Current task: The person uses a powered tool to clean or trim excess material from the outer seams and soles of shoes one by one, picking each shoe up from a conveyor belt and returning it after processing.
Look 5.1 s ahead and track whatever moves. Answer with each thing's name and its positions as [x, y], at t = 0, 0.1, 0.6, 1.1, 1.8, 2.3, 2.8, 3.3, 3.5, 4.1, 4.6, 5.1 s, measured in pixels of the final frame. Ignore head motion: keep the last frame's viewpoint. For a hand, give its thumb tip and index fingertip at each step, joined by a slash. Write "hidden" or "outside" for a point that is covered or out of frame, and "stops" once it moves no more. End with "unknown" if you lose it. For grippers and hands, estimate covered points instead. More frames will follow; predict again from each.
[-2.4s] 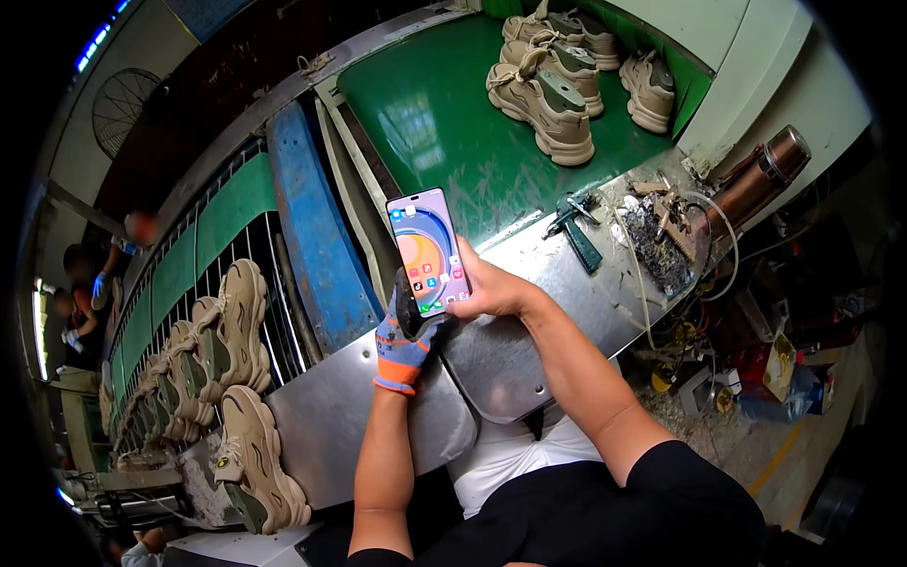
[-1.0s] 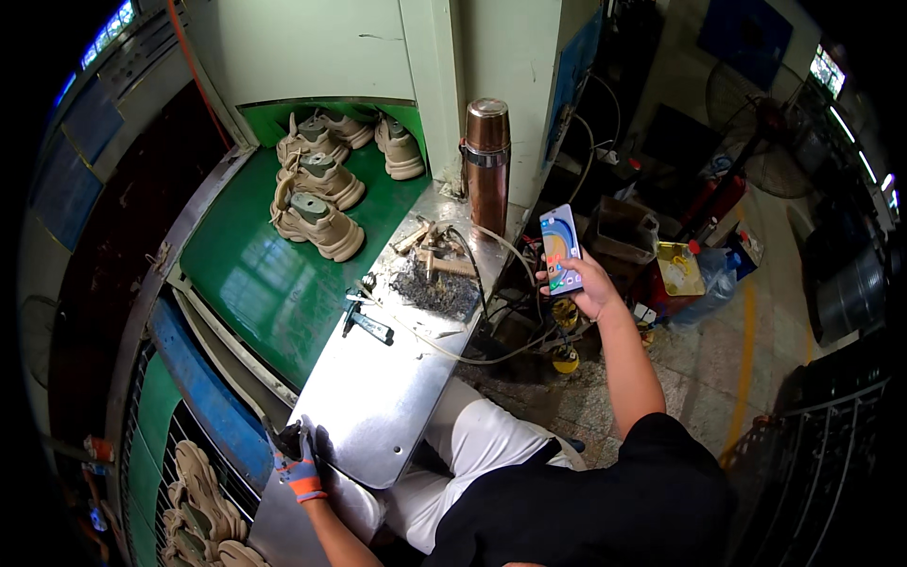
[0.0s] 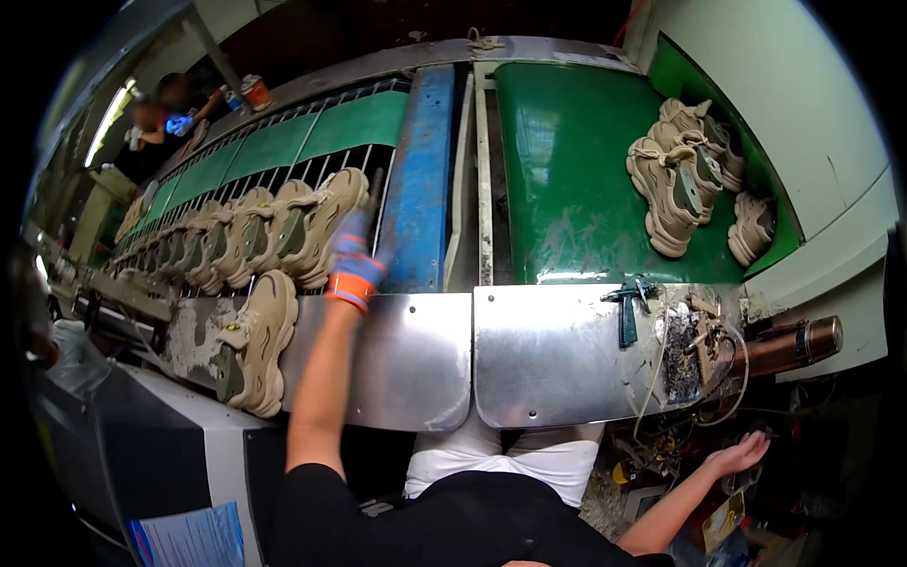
dark green air tool with hose: [626, 309] [626, 309] [630, 303] [606, 372] [570, 448] [541, 399] [532, 423] [528, 405] [507, 398] [495, 422] [537, 434] [571, 437]
beige sneaker on green last: [325, 224] [340, 217] [392, 285] [387, 362] [469, 395] [456, 348] [431, 337] [381, 341] [384, 352] [417, 384] [453, 363] [466, 370]
left hand: [396, 241]/[367, 203] [340, 209]/[309, 180] [354, 313]/[342, 301] [464, 402]/[504, 360] [440, 376]/[429, 275] [420, 309]/[415, 223] [352, 260]/[375, 210] [290, 315]/[319, 301] [295, 365]/[319, 350] [372, 453]/[401, 455] [450, 428]/[484, 446] [508, 404]/[545, 428]
right hand: [758, 433]/[766, 436] [728, 451]/[747, 444] [616, 320]/[642, 299] [600, 394]/[628, 355] [549, 443]/[556, 406] [525, 391]/[527, 355] [518, 425]/[517, 393] [507, 409]/[507, 379] [488, 400]/[494, 368] [475, 427]/[483, 390] [517, 441]/[517, 414] [549, 444]/[549, 418]

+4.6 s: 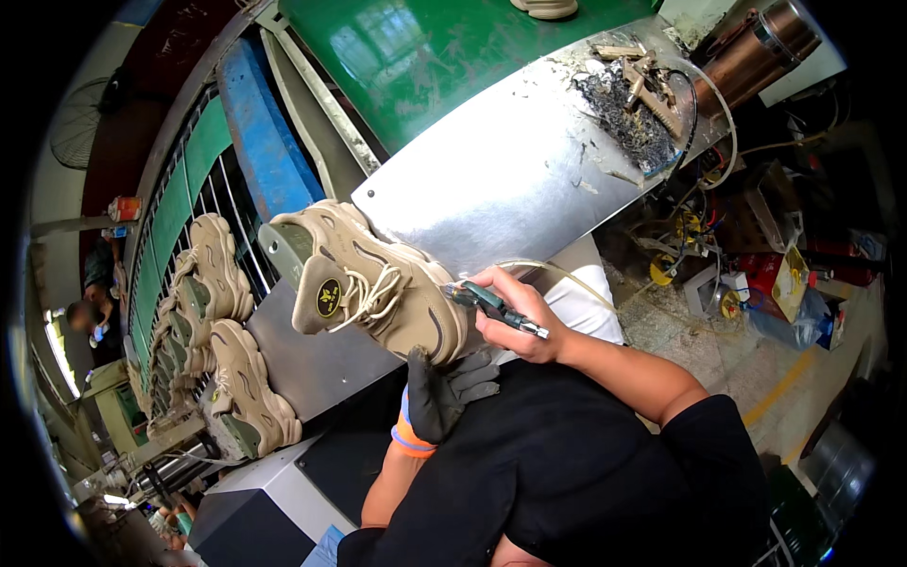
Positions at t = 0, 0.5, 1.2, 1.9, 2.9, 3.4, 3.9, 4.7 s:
dark green air tool with hose: [495, 306] [530, 294] [553, 226] [586, 191] [614, 190] [610, 176] [587, 175] [579, 238]
beige sneaker on green last: [371, 283] [370, 288] [368, 286] [425, 62] outside stops
beige sneaker on green last: [218, 266] [218, 266] [218, 266] [218, 266] [218, 266] [255, 290] [398, 266] [281, 339]
left hand: [412, 348]/[470, 341] [439, 292]/[514, 289] [412, 409]/[393, 322] [428, 92]/[379, 66] [254, 328]/[221, 338] [253, 341]/[236, 331] [301, 224]/[299, 215] [300, 307]/[198, 205]
right hand: [484, 323]/[469, 292] [513, 311]/[499, 279] [540, 241]/[530, 204] [574, 200]/[568, 161] [607, 166]/[604, 128] [601, 176]/[600, 140] [577, 178]/[573, 143] [564, 250]/[556, 200]

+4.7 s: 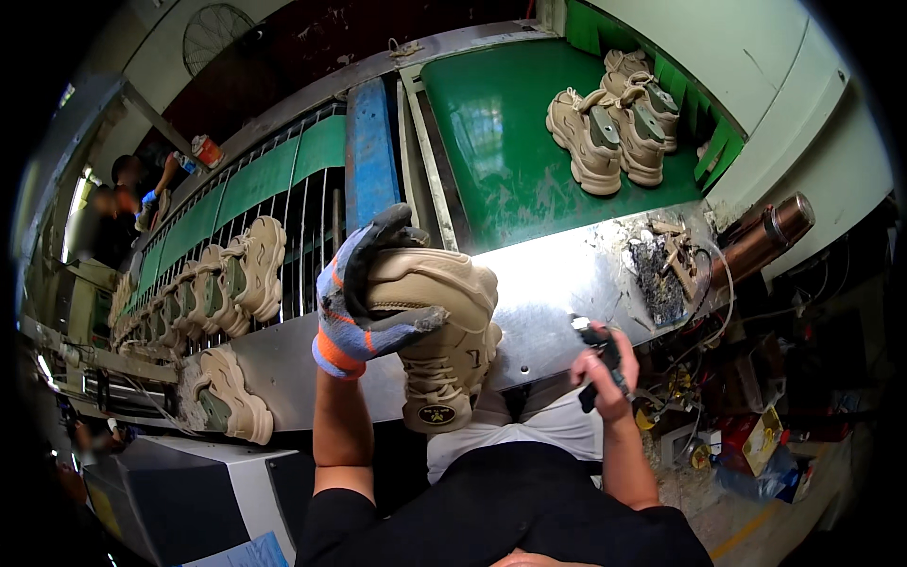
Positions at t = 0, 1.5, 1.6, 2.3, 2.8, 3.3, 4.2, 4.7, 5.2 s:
dark green air tool with hose: [602, 354] [500, 360] [490, 362] [449, 377] [489, 391] [518, 376] [613, 322] [627, 316] [631, 322]
beige sneaker on green last: [437, 329] [376, 323] [361, 337] [375, 377] [383, 357] [391, 358] [393, 353] [449, 311] [565, 152]
left hand: [437, 319]/[394, 210] [285, 265]/[297, 249] [266, 302]/[288, 286] [356, 437]/[375, 426] [396, 410]/[440, 408] [435, 374]/[500, 387] [244, 392]/[246, 340] [439, 360]/[408, 318] [580, 184]/[558, 139]
right hand: [591, 359]/[594, 325] [488, 370]/[477, 342] [478, 373]/[466, 346] [437, 384]/[432, 357] [472, 401]/[461, 380] [501, 386]/[493, 365] [606, 323]/[605, 298] [618, 317]/[623, 292] [627, 314]/[631, 291]

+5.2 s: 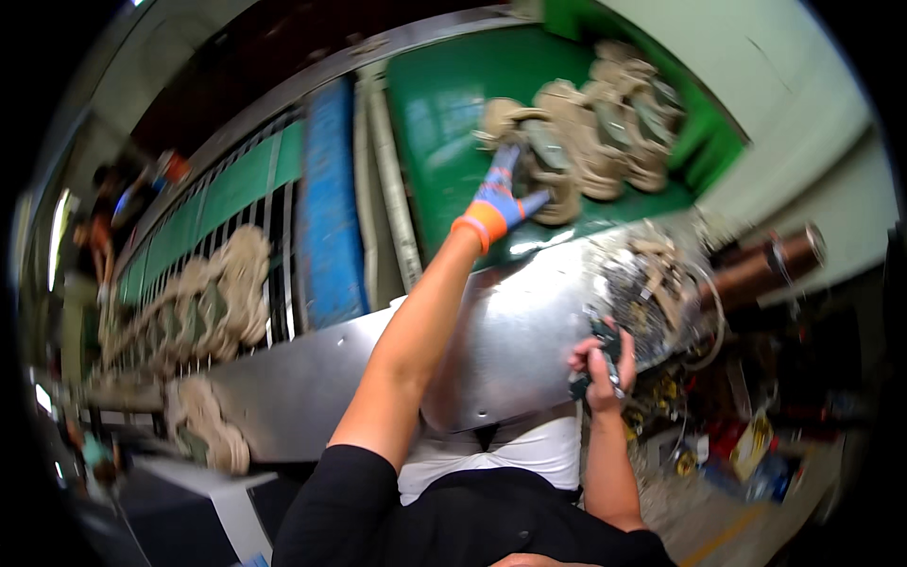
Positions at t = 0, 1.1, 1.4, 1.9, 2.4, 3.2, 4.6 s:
dark green air tool with hose: [602, 357] [613, 356] [598, 358] [624, 348] [403, 404] [451, 395] [438, 429]
beige sneaker on green last: [245, 283] [329, 338] [401, 350] [349, 426] [346, 399] [337, 343] [344, 392]
left hand: [548, 199]/[522, 146] [322, 373]/[298, 331] [322, 305]/[318, 292] [368, 408]/[284, 303] [341, 397]/[289, 259] [246, 288]/[250, 243] [348, 440]/[401, 435]
right hand: [597, 351]/[605, 321] [619, 335]/[628, 301] [604, 333]/[613, 301] [624, 333]/[640, 312] [384, 416]/[356, 368] [438, 404]/[426, 373] [421, 440]/[409, 417]

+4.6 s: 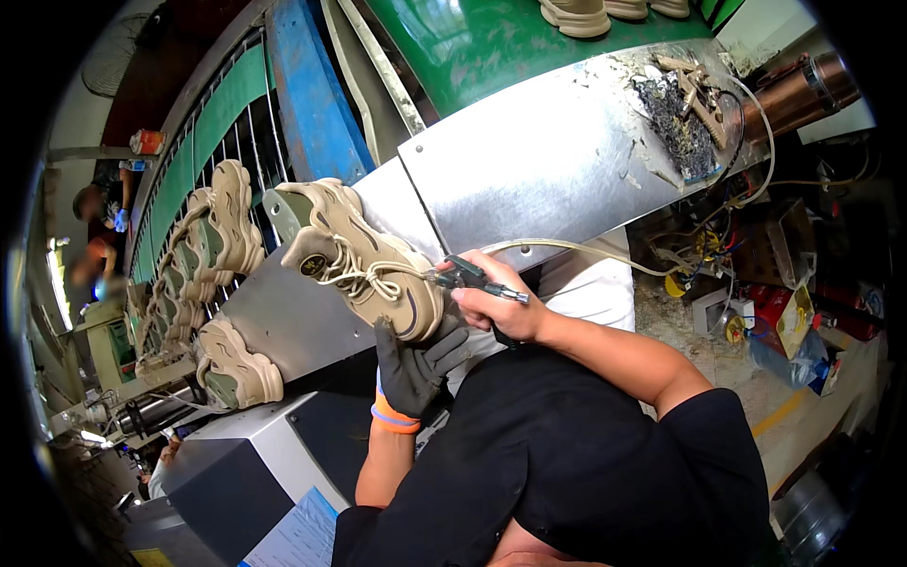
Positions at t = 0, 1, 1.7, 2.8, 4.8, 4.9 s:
dark green air tool with hose: [476, 279] [509, 238] [672, 163] [684, 168] [490, 258] [421, 239]
beige sneaker on green last: [357, 258] [350, 266] [394, 240] [244, 360] hidden hidden
beige sneaker on green last: [232, 215] [232, 215] [232, 215] [251, 202] [356, 255] [353, 253]
left hand: [373, 320]/[435, 301] [445, 251]/[482, 234] [385, 327]/[334, 294] [253, 233]/[232, 249] [309, 250]/[262, 121] [305, 234]/[260, 117]
right hand: [458, 296]/[440, 272] [493, 246]/[480, 221] [667, 153]/[665, 125] [690, 146]/[688, 116] [474, 267]/[430, 204] [419, 249]/[356, 186]

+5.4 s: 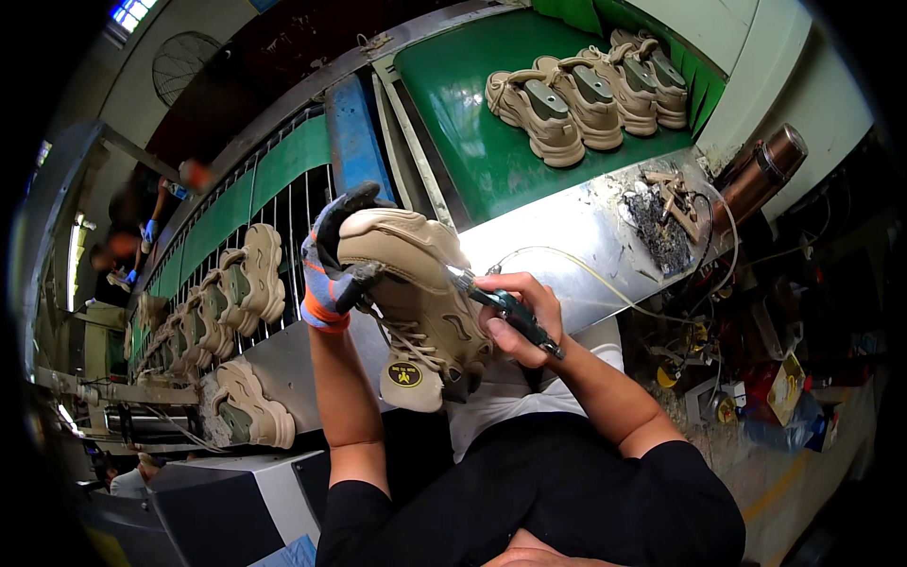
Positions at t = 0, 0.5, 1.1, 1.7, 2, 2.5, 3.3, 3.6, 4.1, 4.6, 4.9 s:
dark green air tool with hose: [507, 309] [502, 351] [481, 328] [489, 370] [492, 351] [549, 356] [561, 353] [580, 302] [651, 267] [645, 275] [652, 285]
beige sneaker on green last: [415, 298] [381, 306] [368, 351] [410, 384] [419, 349] [434, 314] [448, 317] [437, 314] [463, 312] [475, 107] [471, 77]
left hand: [379, 268]/[364, 188] [298, 262]/[307, 213] [297, 384]/[309, 360] [385, 453]/[403, 439] [412, 417]/[445, 411] [453, 373]/[497, 374] [511, 305]/[563, 328] [511, 366]/[515, 321] [439, 398]/[415, 359] [487, 104]/[480, 82] [484, 68]/[469, 48]
right hand: [492, 321]/[480, 278] [492, 360]/[477, 332] [469, 338]/[455, 318] [478, 377]/[472, 341] [478, 359]/[473, 330] [532, 367]/[520, 346] [548, 358]/[549, 324] [572, 308]/[566, 283] [641, 261]/[641, 237] [638, 280]/[641, 251] [644, 286]/[653, 261]

